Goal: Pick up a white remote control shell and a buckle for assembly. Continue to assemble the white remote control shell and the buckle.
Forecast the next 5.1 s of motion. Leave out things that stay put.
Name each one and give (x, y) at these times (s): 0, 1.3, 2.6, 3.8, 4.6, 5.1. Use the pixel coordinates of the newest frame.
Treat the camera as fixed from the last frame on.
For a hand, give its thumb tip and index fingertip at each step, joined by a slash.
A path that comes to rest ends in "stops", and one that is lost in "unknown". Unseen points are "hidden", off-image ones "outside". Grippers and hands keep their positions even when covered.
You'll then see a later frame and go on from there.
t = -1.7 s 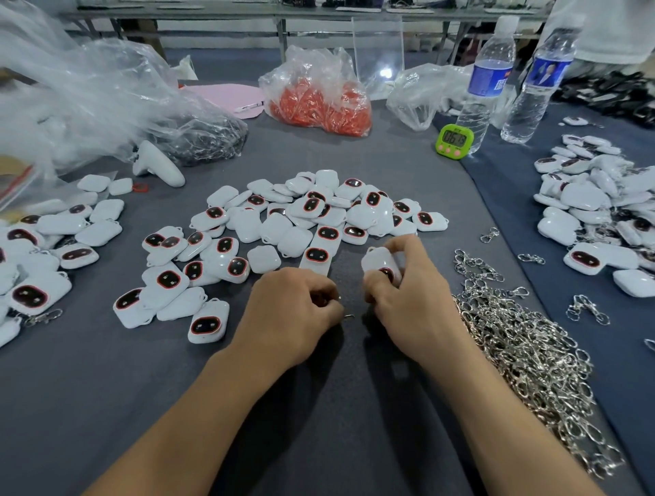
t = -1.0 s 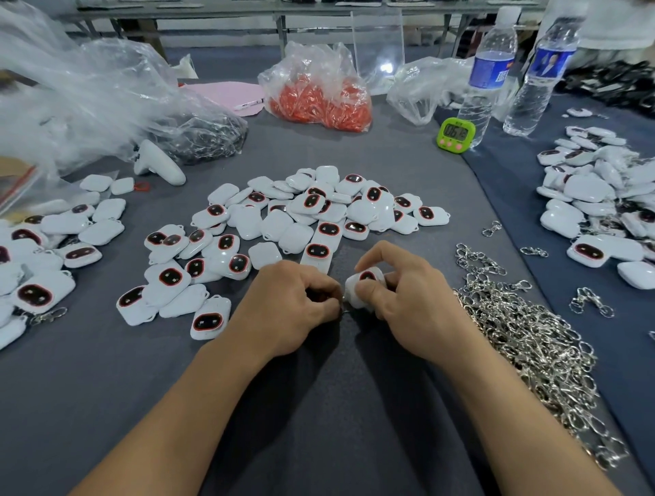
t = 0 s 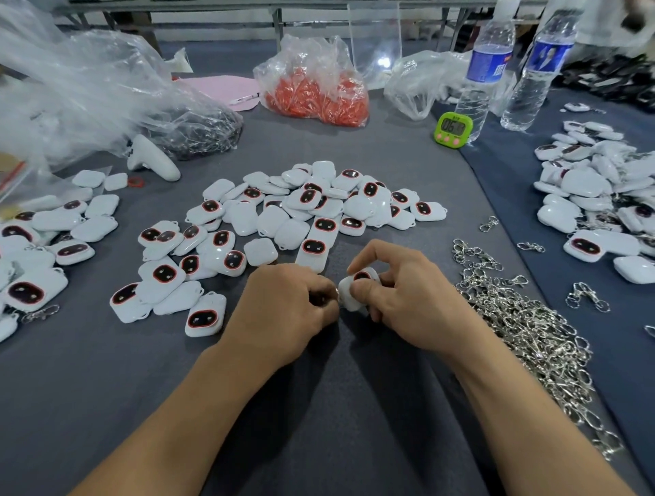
white remote control shell: (358, 289) (361, 268) (356, 279) (600, 209) stops
white remote control shell: (312, 254) (312, 254) (312, 254) (314, 254) (346, 252) (378, 269)
metal swivel buckle: (337, 297) (347, 287) (343, 295) hidden hidden hidden
metal swivel buckle: hidden hidden hidden hidden (335, 310) (336, 288)
left hand: (341, 302)/(342, 298) (349, 282)/(349, 273) (347, 286)/(350, 289) (319, 265)/(320, 233) (326, 242)/(343, 233) (347, 306)/(353, 300)
right hand: (352, 282)/(354, 278) (366, 257)/(355, 257) (362, 261)/(355, 257) (411, 257)/(407, 227) (343, 272)/(346, 237) (368, 265)/(377, 260)

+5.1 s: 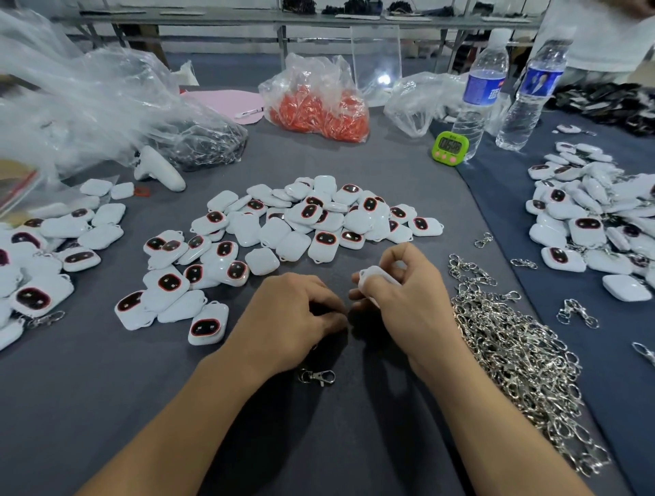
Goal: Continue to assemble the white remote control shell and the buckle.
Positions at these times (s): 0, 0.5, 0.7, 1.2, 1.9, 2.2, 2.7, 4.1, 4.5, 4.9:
metal swivel buckle: (337, 300) (338, 280) (341, 291) (338, 297) (342, 285) (345, 293) (350, 280) (351, 295) (347, 292) (350, 301)
left hand: (347, 318)/(352, 312) (333, 280)/(334, 259) (337, 290)/(348, 283) (334, 287)/(346, 276) (337, 276)/(344, 274) (340, 284)/(346, 279) (348, 285)/(353, 275) (353, 304)/(353, 288) (344, 289)/(347, 278) (345, 297)/(351, 288)
right hand: (367, 278)/(377, 274) (337, 291)/(339, 287) (344, 293)/(342, 286) (343, 289)/(343, 286) (349, 288)/(346, 287) (348, 288)/(348, 286) (356, 284)/(353, 279) (356, 292)/(344, 289) (352, 288)/(348, 284) (354, 294)/(345, 289)

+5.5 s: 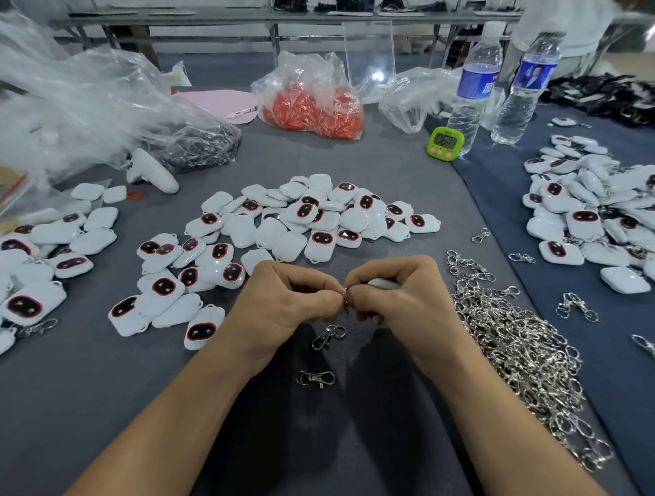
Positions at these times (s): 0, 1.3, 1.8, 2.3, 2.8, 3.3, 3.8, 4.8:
white remote control shell: (383, 284) (355, 287) (359, 293) (363, 300) (368, 285) (368, 292) (365, 282) (363, 277)
metal swivel buckle: (346, 300) (337, 306) (339, 307) (344, 315) (347, 297) (339, 311) (345, 302) (336, 304)
left hand: (338, 305)/(346, 300) (340, 313)/(346, 304) (341, 312)/(348, 303) (344, 313)/(347, 310) (340, 290)/(350, 280) (344, 297)/(348, 296) (350, 286)/(348, 282) (343, 285)/(347, 289)
right hand: (347, 299)/(341, 297) (354, 290)/(343, 277) (361, 297)/(345, 290) (363, 305)/(347, 295) (365, 285)/(353, 280) (364, 292)/(353, 286) (361, 283)/(347, 276) (361, 277)/(350, 267)

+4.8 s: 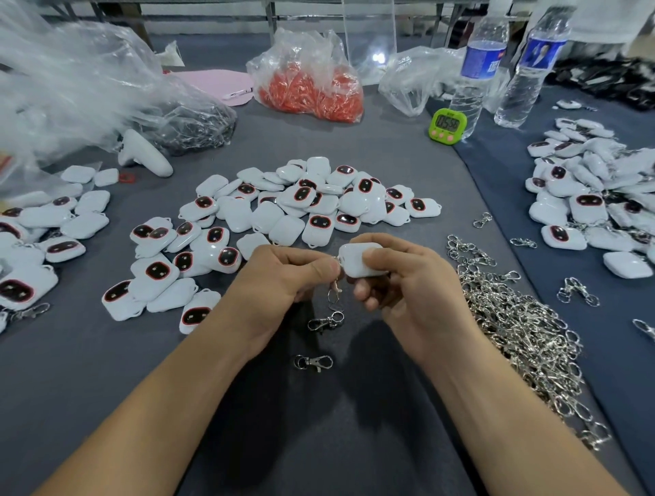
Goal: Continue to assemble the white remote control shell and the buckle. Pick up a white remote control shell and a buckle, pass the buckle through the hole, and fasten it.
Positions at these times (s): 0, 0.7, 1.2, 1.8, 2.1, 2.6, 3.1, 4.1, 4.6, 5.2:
white remote control shell: (362, 260) (369, 256) (362, 258) (363, 260) (368, 257) (356, 262) (545, 235) stops
white remote control shell: (252, 244) (252, 244) (252, 244) (252, 244) (252, 244) (252, 244) (252, 244) (252, 244) (264, 247) (319, 255)
metal swivel buckle: (335, 288) (339, 282) (336, 274) (341, 271) (344, 270) hidden hidden hidden hidden hidden
metal swivel buckle: hidden hidden hidden hidden hidden hidden hidden (372, 273) (363, 275) (349, 273)
left hand: (342, 268)/(346, 273) (349, 262)/(356, 267) (337, 275)/(325, 291) (345, 284)/(331, 299) (347, 269)/(338, 293) (349, 279)/(339, 294) (342, 276)/(339, 281) (335, 327)/(345, 320) (285, 253)/(273, 221) (303, 228)/(316, 228)
right hand: (359, 261)/(349, 250) (366, 256)/(354, 246) (362, 258)/(350, 249) (360, 256)/(350, 247) (370, 250)/(355, 243) (355, 259)/(343, 244) (468, 208)/(455, 212) (380, 273)/(364, 267) (373, 267)/(353, 253) (341, 282)/(329, 258)

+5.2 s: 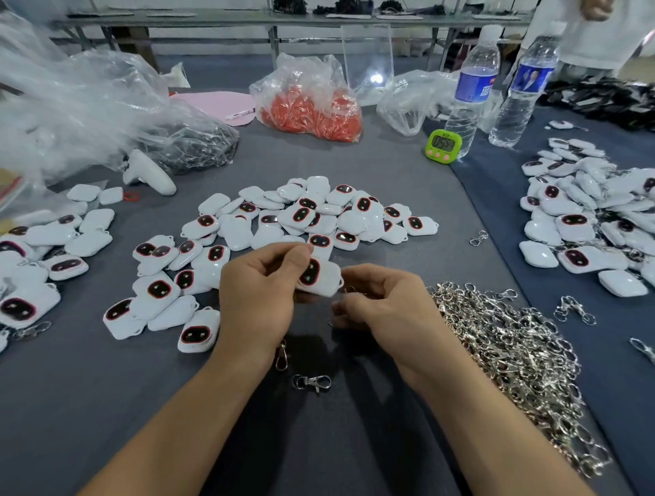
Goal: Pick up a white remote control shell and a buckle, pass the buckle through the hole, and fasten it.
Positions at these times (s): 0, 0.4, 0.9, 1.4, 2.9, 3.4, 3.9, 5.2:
white remote control shell: (318, 276) (338, 273) (349, 266) (366, 261) (379, 276) (373, 281) (372, 281) (369, 286)
metal swivel buckle: (348, 291) (352, 312) (349, 345) hidden (340, 292) (331, 307) (339, 295) (337, 303)
left hand: (303, 248)/(315, 248) (343, 273)/(336, 240) (343, 305)/(351, 293) (366, 374)/(373, 350) (333, 306)/(341, 282) (330, 288)/(336, 281) (334, 288)/(340, 276) (331, 299)/(339, 297)
right hand: (340, 301)/(328, 277) (336, 276)/(319, 272) (345, 271)/(329, 273) (363, 261)/(353, 264) (349, 295)/(359, 276) (345, 285)/(360, 273) (343, 287)/(357, 275) (336, 302)/(349, 286)

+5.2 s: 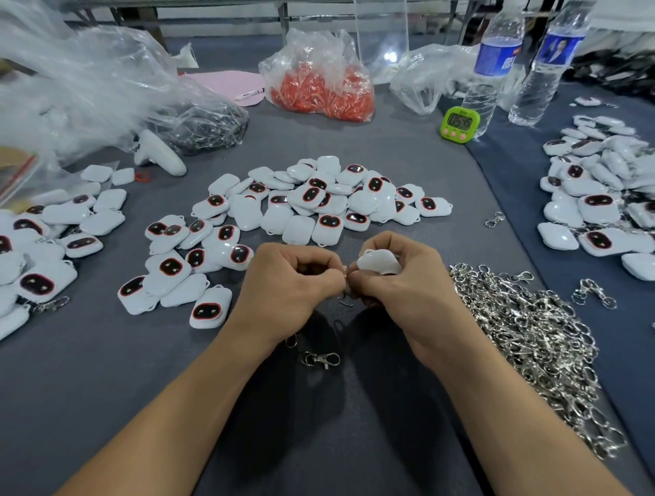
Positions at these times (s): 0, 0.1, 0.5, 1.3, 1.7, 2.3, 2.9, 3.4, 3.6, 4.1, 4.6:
white remote control shell: (379, 263) (380, 263) (374, 263) (368, 275) (371, 271) (368, 273) (369, 265) (373, 259) (365, 265) (370, 259) (365, 265)
metal swivel buckle: (346, 281) (331, 265) (345, 300) (343, 287) (344, 273) (348, 293) (345, 288) (343, 286) (342, 286) (341, 287) (343, 275)
left hand: (340, 278)/(348, 276) (318, 254)/(322, 255) (346, 281)/(343, 277) (347, 287)/(345, 282) (345, 278)/(352, 265) (345, 284)/(347, 284) (344, 272)/(343, 277) (349, 264)/(353, 272) (339, 273)/(333, 285) (350, 259)/(359, 264) (347, 268)/(339, 283)
right hand: (345, 281)/(359, 264) (348, 280)/(356, 268) (377, 274)/(359, 260) (373, 274)/(362, 267) (375, 271)/(368, 261) (371, 272)/(363, 261) (368, 263)/(363, 251) (375, 259)/(365, 247) (367, 258)/(357, 253) (371, 260)/(361, 246) (371, 265)/(358, 254)

